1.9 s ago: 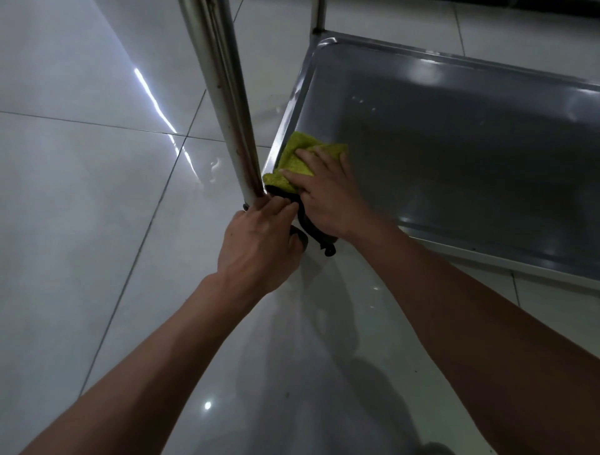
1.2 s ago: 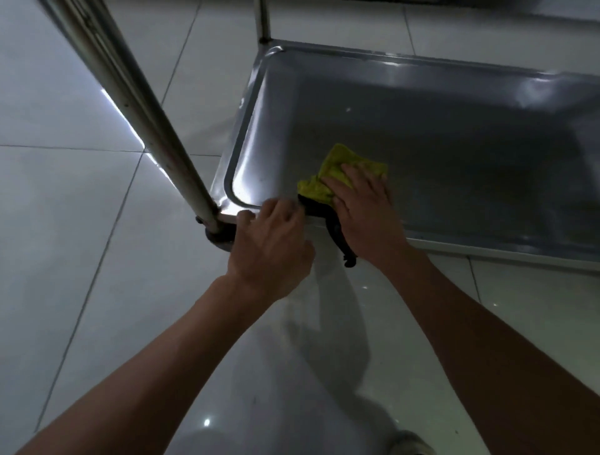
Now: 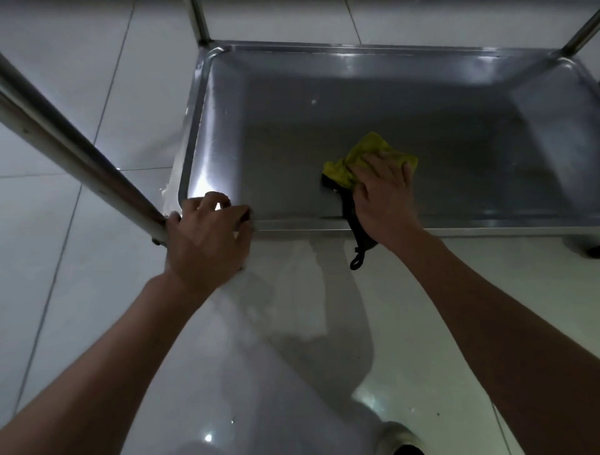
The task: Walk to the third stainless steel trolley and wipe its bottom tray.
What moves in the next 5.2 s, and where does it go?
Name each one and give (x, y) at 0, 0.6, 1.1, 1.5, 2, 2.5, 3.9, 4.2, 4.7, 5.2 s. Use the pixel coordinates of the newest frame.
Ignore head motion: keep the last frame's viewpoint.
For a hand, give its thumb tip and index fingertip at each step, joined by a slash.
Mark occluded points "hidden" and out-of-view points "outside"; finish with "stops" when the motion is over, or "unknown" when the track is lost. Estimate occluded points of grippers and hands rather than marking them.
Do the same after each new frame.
yellow and black cleaning cloth: (366, 169) (205, 150) (312, 154) (416, 159) (381, 142) (230, 124) (405, 197) (405, 197) (441, 190) (569, 190)
left hand: (244, 219)/(244, 215) (234, 221)/(235, 216) (247, 219)/(241, 218) (326, 210)/(319, 201) (281, 197)/(268, 182) (254, 207)/(241, 177) (350, 253)/(352, 212) (356, 262)/(352, 207) (421, 239)/(409, 215) (500, 232)/(486, 216)
right hand: (363, 188)/(353, 170) (218, 166)/(189, 154) (315, 165)/(300, 146) (419, 175)/(417, 150) (382, 154)/(376, 131) (236, 137)/(216, 124) (407, 220)/(391, 196) (405, 222)/(389, 196) (441, 216)/(425, 195) (576, 208)/(561, 186)

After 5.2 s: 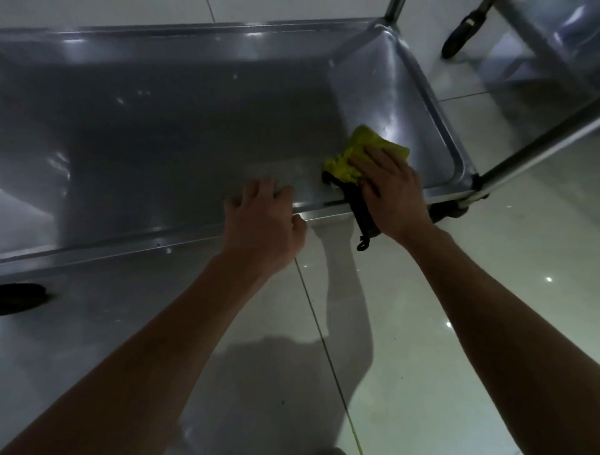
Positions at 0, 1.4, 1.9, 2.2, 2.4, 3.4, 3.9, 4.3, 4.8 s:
yellow and black cleaning cloth: (362, 163) (191, 157) (330, 135) (417, 121) (420, 118) (158, 132) (242, 113) (369, 91) (407, 103)
left hand: (293, 218)/(285, 202) (166, 216)/(169, 200) (271, 195)/(267, 189) (302, 191)/(295, 192) (304, 190)/(301, 191) (160, 205)/(164, 188) (238, 188)/(235, 186) (289, 184)/(276, 173) (316, 220)/(286, 159)
right hand: (368, 180)/(358, 159) (196, 182)/(184, 164) (337, 151)/(324, 130) (414, 140)/(409, 118) (415, 137)/(413, 113) (165, 152)/(144, 133) (250, 128)/(234, 107) (370, 108)/(363, 87) (406, 123)/(399, 105)

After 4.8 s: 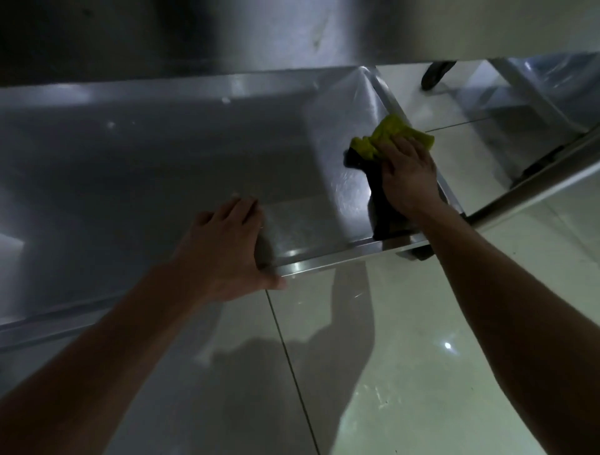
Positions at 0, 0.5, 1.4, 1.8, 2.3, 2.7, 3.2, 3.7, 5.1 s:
yellow and black cleaning cloth: (387, 144) (395, 202) (169, 243) (175, 198) (201, 218) (285, 226) (219, 346) hidden hidden
left hand: (288, 282)/(257, 208) (288, 284)/(261, 211) (129, 320)/(132, 299) (116, 317)/(124, 305) (128, 310)/(130, 298) (157, 317)/(157, 293) outside/(97, 396) unknown
right hand: (387, 165)/(379, 145) (390, 223)/(387, 198) (162, 280)/(166, 242) (178, 220)/(162, 194) (202, 239)/(200, 212) (299, 247)/(295, 224) (248, 376)/(230, 336) unknown

